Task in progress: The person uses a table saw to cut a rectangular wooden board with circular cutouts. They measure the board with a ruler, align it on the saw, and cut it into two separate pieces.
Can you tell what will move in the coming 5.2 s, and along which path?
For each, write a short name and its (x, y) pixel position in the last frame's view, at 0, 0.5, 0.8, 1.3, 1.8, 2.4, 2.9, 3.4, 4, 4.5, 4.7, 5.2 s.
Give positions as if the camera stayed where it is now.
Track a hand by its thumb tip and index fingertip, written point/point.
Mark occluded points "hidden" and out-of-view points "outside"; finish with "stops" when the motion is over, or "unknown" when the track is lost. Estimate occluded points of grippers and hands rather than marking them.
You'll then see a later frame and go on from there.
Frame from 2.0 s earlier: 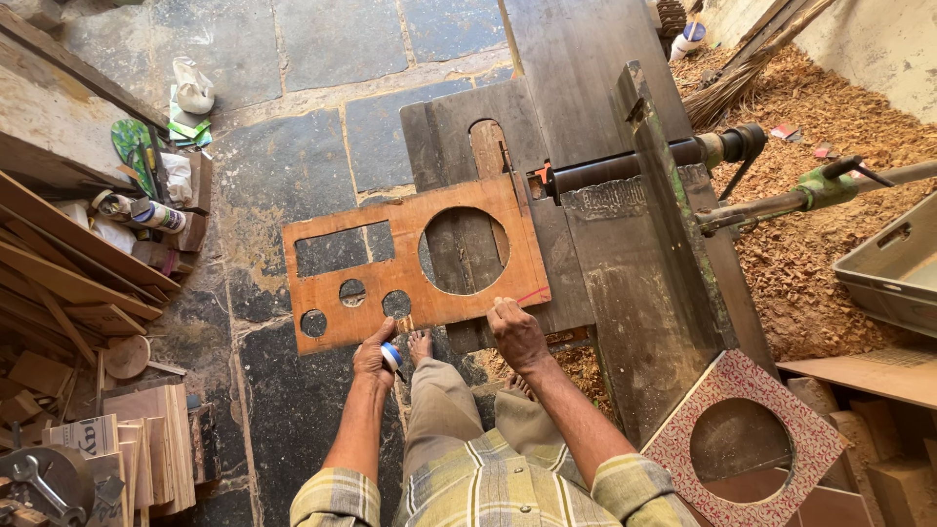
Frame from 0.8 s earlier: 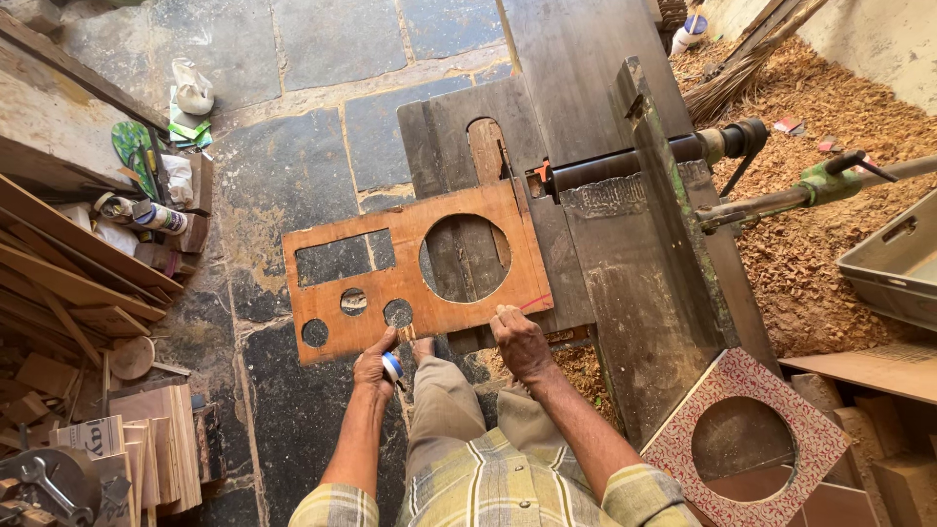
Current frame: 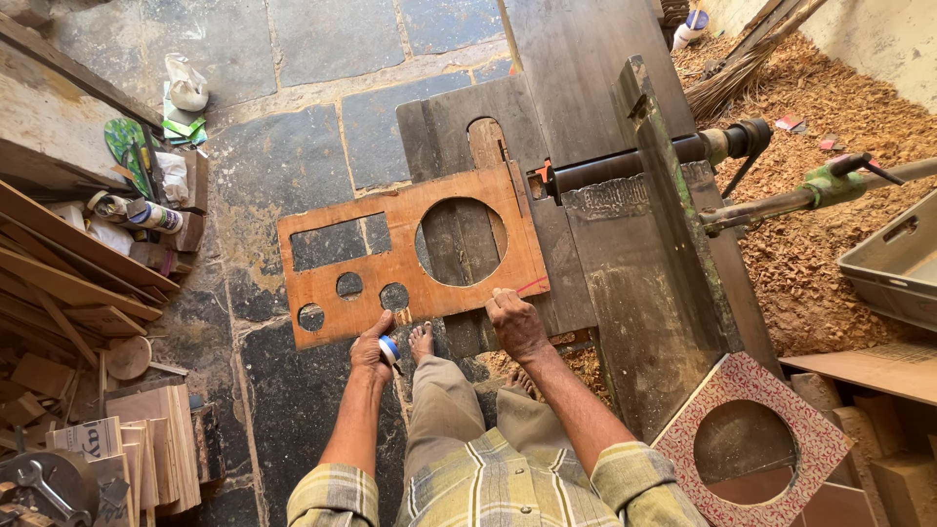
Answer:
wooden board with large circular cutout: (414, 256) (412, 245) (409, 236) (406, 223) (402, 214) (400, 203) (396, 195) (394, 188) (383, 295) (624, 180) (704, 154) (611, 86)
small blue tape measure: (388, 348) (388, 339) (387, 330) (386, 315) (385, 303) (385, 288) (384, 281) (387, 275) (397, 398) hidden hidden hidden
left hand: (389, 309)/(388, 316) (387, 298)/(387, 303) (386, 287)/(386, 293) (384, 273)/(384, 278) (383, 261)/(382, 267) (381, 247)/(380, 254) (380, 241)/(379, 247) (380, 237)/(380, 244) (387, 354)/(381, 346) (475, 410)/(461, 420) (466, 419)/(453, 435) (434, 406)/(431, 422)
right hand: (498, 308)/(496, 306) (497, 298)/(494, 298) (494, 287)/(492, 288) (491, 269)/(488, 270) (489, 259)/(485, 259) (488, 246)/(483, 247) (486, 235)/(480, 233) (485, 230)/(482, 227) (398, 352)/(389, 318) (604, 293)/(607, 272) (675, 254)/(669, 258) (599, 165)/(604, 157)

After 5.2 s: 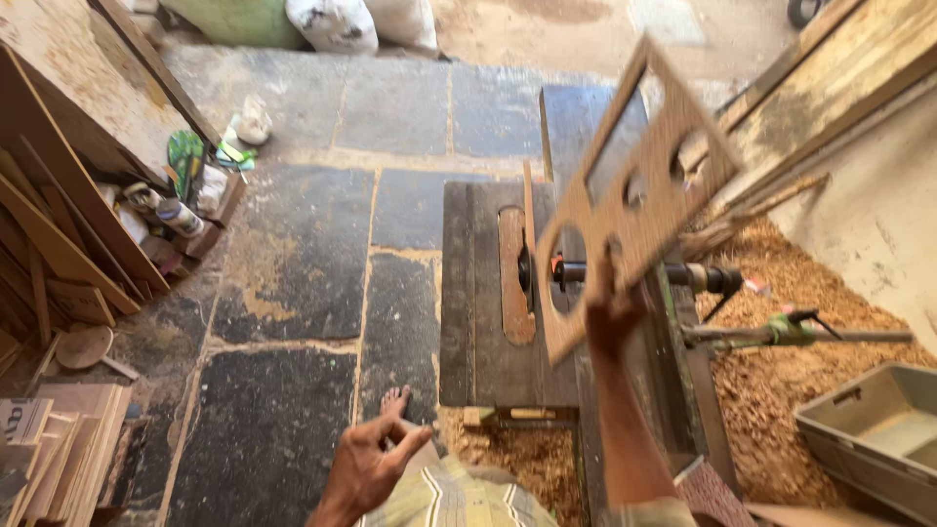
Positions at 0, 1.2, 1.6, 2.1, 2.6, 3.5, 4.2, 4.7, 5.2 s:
wooden board with large circular cutout: (632, 198) (774, 309) (789, 311) (779, 282) (760, 247) (749, 185) (724, 139) (643, 202) (794, 301)
small blue tape measure: hidden hidden hidden hidden hidden hidden hidden (500, 285) (598, 263)
left hand: (422, 434)/(413, 452) (762, 446)/(700, 408) (735, 398)/(696, 365) (720, 365)/(692, 337) (705, 342)/(688, 319) (700, 271)/(690, 275) (686, 228)/(679, 228) (558, 278)/(564, 272) (663, 249)/(659, 241)
right hand: (614, 252)/(618, 249) (860, 373)/(901, 365) (888, 342)/(929, 366) (878, 299)/(907, 314) (846, 253)/(873, 274) (839, 174)/(857, 171) (786, 104)/(812, 111) outside unknown

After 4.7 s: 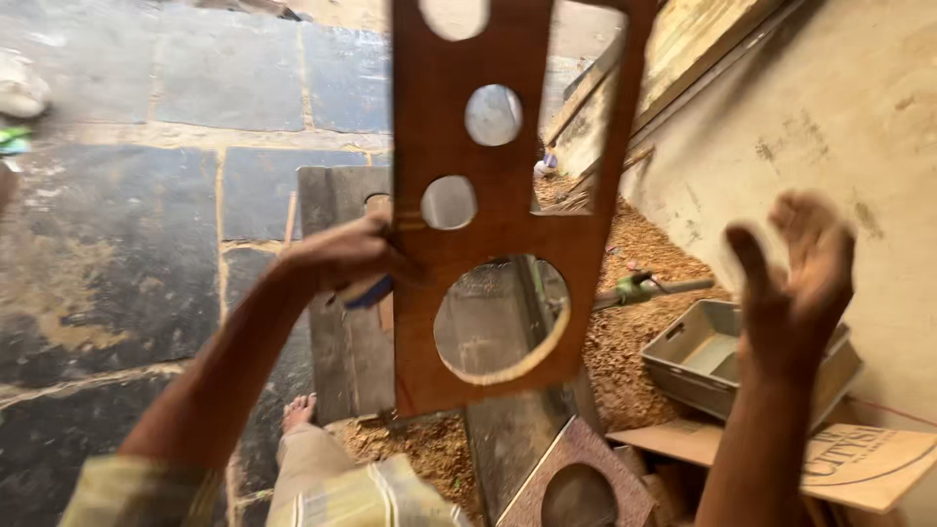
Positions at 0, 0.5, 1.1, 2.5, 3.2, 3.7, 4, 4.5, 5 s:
wooden board with large circular cutout: (505, 190) (633, 280) (639, 336) (408, 380) stops
small blue tape measure: (366, 293) (467, 258) (436, 435) (376, 454) (375, 447) (452, 401) (450, 400) (432, 397) (425, 395)
left hand: (427, 279)/(434, 270) (525, 241)/(521, 232) (479, 409)/(475, 401) (379, 418)/(382, 418) (331, 438)/(334, 427) (266, 387)/(257, 378) (269, 384)/(260, 372) (270, 383)/(261, 373) (268, 377)/(263, 366)

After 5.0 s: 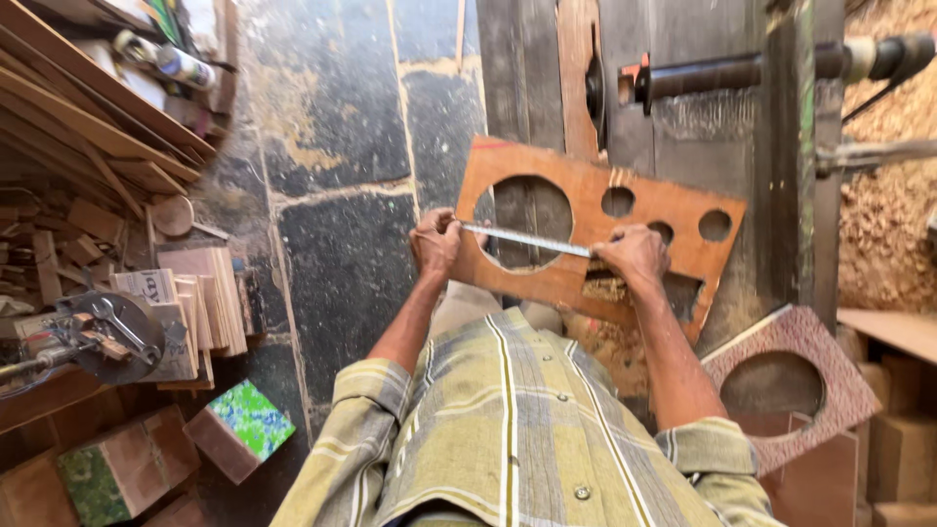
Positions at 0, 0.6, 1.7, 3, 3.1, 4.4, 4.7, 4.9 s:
wooden board with large circular cutout: (593, 234) (593, 234) (685, 241) outside outside outside outside outside
left hand: (455, 219)/(450, 207) (505, 236)/(501, 233) (565, 339)/(552, 297) (828, 217)/(828, 202) (831, 207)/(833, 193) (861, 39)/(856, 48) (879, 28)/(868, 11) outside
right hand: (595, 249)/(609, 242) (573, 256)/(583, 255) (782, 351)/(789, 341) outside outside outside outside outside

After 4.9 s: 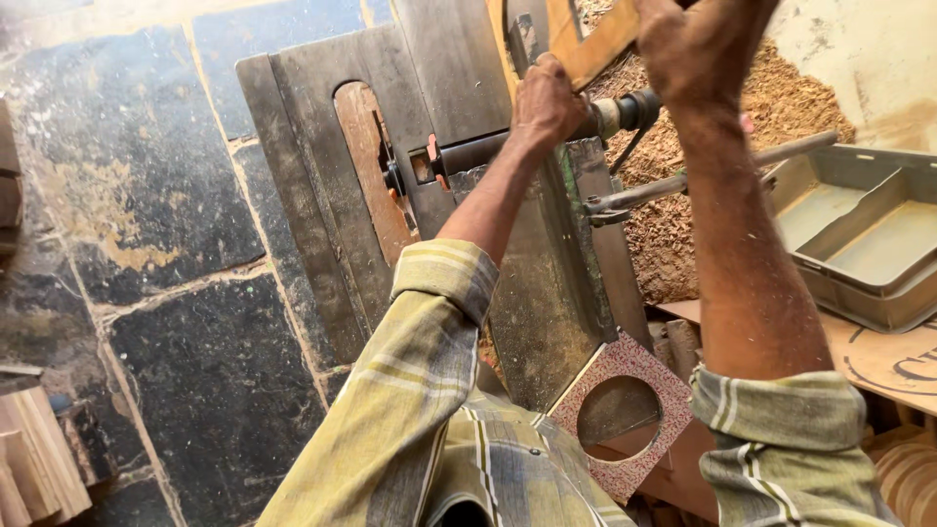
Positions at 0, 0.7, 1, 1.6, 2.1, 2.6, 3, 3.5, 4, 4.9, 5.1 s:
wooden board with large circular cutout: (571, 37) (346, 17) (318, 286) (435, 297) (440, 278) (436, 260) (430, 238) (421, 212) (422, 212) (445, 367) (442, 345)
small blue tape measure: hidden hidden (414, 393) (321, 432) (336, 406) (336, 389) (331, 362) (323, 338) (328, 342) (302, 501) (338, 468)
left hand: (565, 84)/(563, 68) (474, 165)/(473, 196) (417, 364)/(427, 347) (305, 396)/(319, 392) (329, 367)/(335, 369) (326, 349)/(333, 353) (318, 324)/(327, 332) (309, 297)/(316, 308) (311, 289)/(318, 300) (288, 454)/(302, 440) (333, 428)/(339, 423)
right hand: outside (519, 261)/(521, 234) (528, 353)/(505, 337) (550, 330)/(549, 326) (530, 319)/(538, 321) (527, 301)/(536, 303) (520, 277)/(531, 281) (511, 251)/(521, 253) (515, 250)/(520, 244) (503, 334)/(510, 320) (471, 298)/(480, 266)

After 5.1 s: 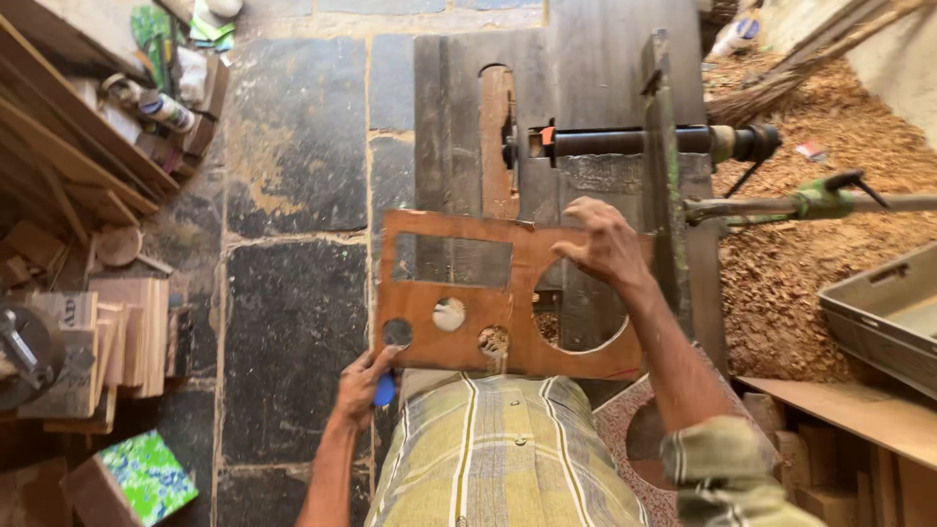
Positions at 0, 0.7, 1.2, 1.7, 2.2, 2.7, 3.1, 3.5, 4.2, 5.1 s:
wooden board with large circular cutout: (512, 296) (519, 270) (518, 253) (523, 226) (521, 194) (522, 176) (589, 240) (585, 290) (481, 349) (539, 279)
small blue tape measure: (384, 389) (400, 366) (402, 345) (408, 317) (406, 290) (409, 274) (376, 338) (304, 431) (357, 397) (421, 354)
wooden offcut with small holes and slot: hidden hidden hidden hidden hidden hidden (419, 241) (304, 351) (363, 332) (363, 332)
left hand: (392, 351)/(396, 352) (404, 329)/(410, 336) (408, 311)/(412, 318) (413, 282)/(415, 292) (415, 253)/(416, 263) (420, 235)/(418, 246) (375, 301)/(380, 299) (283, 388)/(306, 394) (377, 359)/(388, 366) (442, 373)/(435, 356)
right hand: (555, 246)/(571, 219) (599, 327)/(593, 330) (597, 309)/(594, 316) (596, 279)/(596, 287) (594, 245)/(593, 252) (594, 222)/(593, 230) (601, 296)/(606, 303) (603, 352)/(601, 353) (564, 378)/(559, 365) (589, 333)/(597, 344)

